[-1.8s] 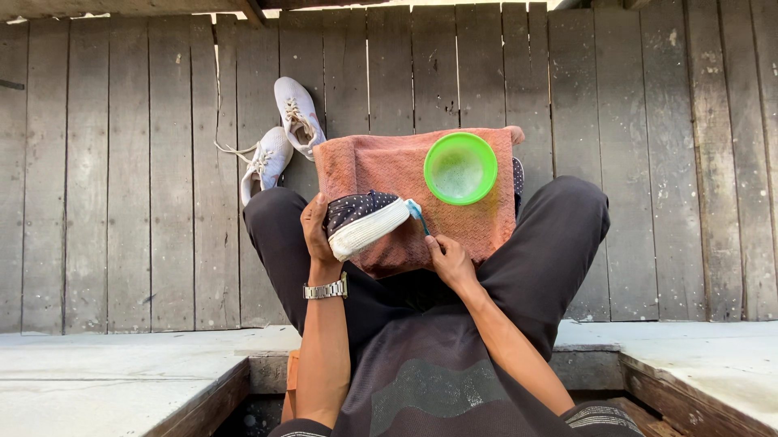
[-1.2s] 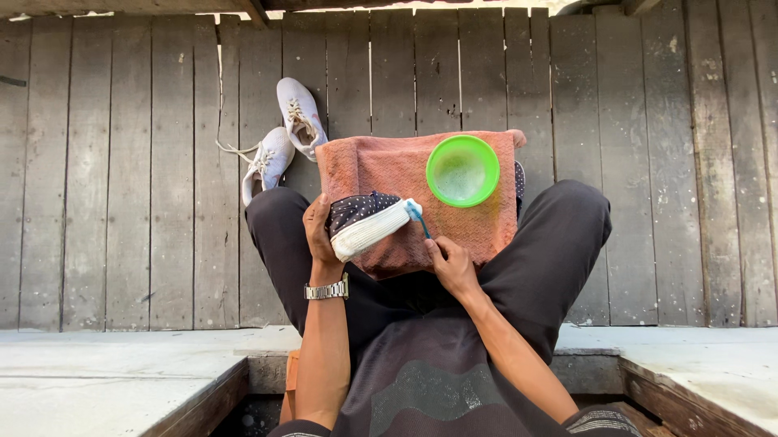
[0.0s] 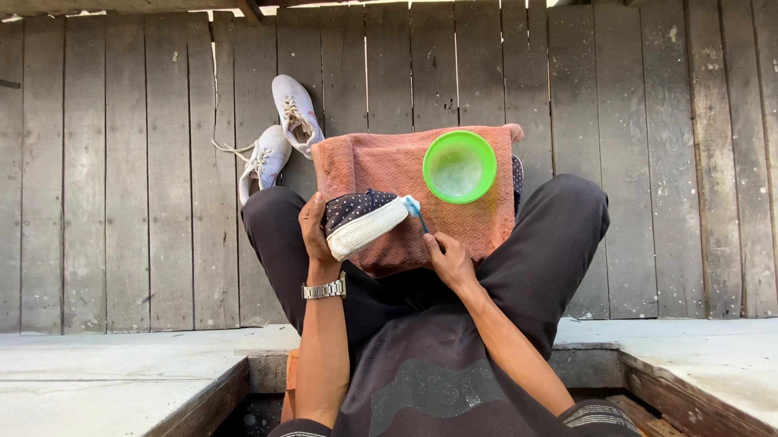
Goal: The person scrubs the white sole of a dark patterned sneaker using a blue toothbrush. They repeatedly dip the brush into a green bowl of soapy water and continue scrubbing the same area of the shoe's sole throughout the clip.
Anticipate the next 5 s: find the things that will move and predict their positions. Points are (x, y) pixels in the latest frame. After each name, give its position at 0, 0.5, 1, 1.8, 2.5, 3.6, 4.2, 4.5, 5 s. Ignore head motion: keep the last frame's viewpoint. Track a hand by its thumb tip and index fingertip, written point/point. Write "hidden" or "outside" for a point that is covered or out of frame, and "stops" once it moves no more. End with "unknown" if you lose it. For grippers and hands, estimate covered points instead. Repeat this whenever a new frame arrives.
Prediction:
blue toothbrush: (421, 218) (419, 221) (412, 225) (410, 230) (420, 220) (413, 229) (420, 221) stops

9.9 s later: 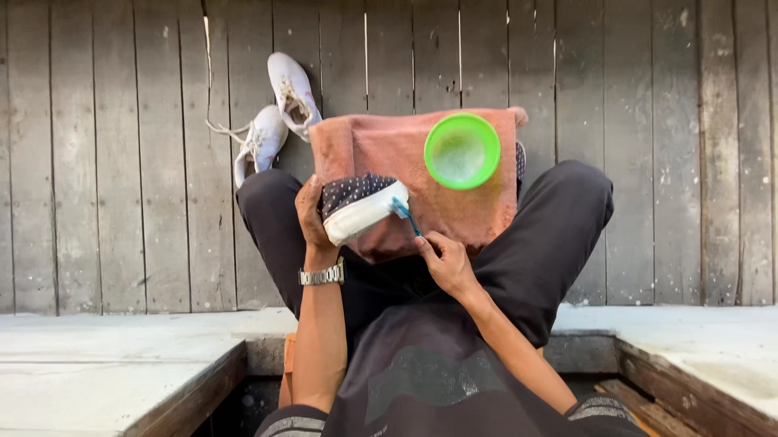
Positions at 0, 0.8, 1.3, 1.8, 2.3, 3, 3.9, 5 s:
blue toothbrush: (411, 221) (416, 210) (421, 209) (411, 219) (419, 216) (414, 217) (410, 225) (420, 208)
left hand: (315, 179)/(326, 197) (312, 179)/(321, 198) (314, 176)/(324, 196) (313, 177)/(320, 196) (313, 177)/(322, 197) (325, 190)/(339, 187) (316, 179)/(323, 203) (317, 180)/(321, 204)

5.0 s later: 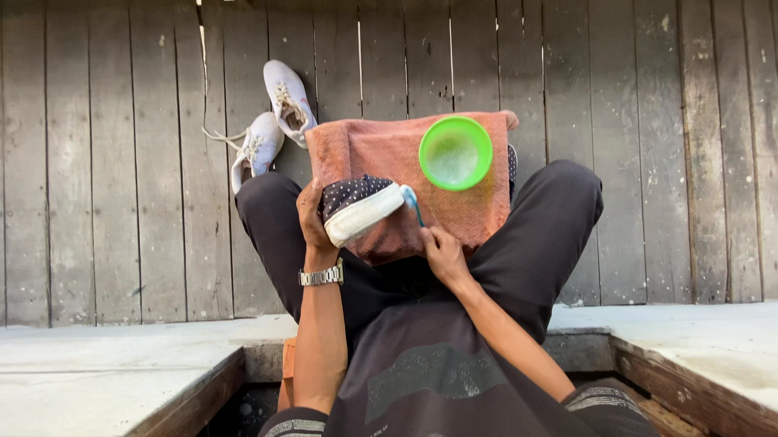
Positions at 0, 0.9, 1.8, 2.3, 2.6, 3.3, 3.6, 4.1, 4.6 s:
blue toothbrush: (417, 210) (407, 227) (406, 226) (407, 222) (414, 216) (418, 212) (408, 218) (417, 210) (417, 212)

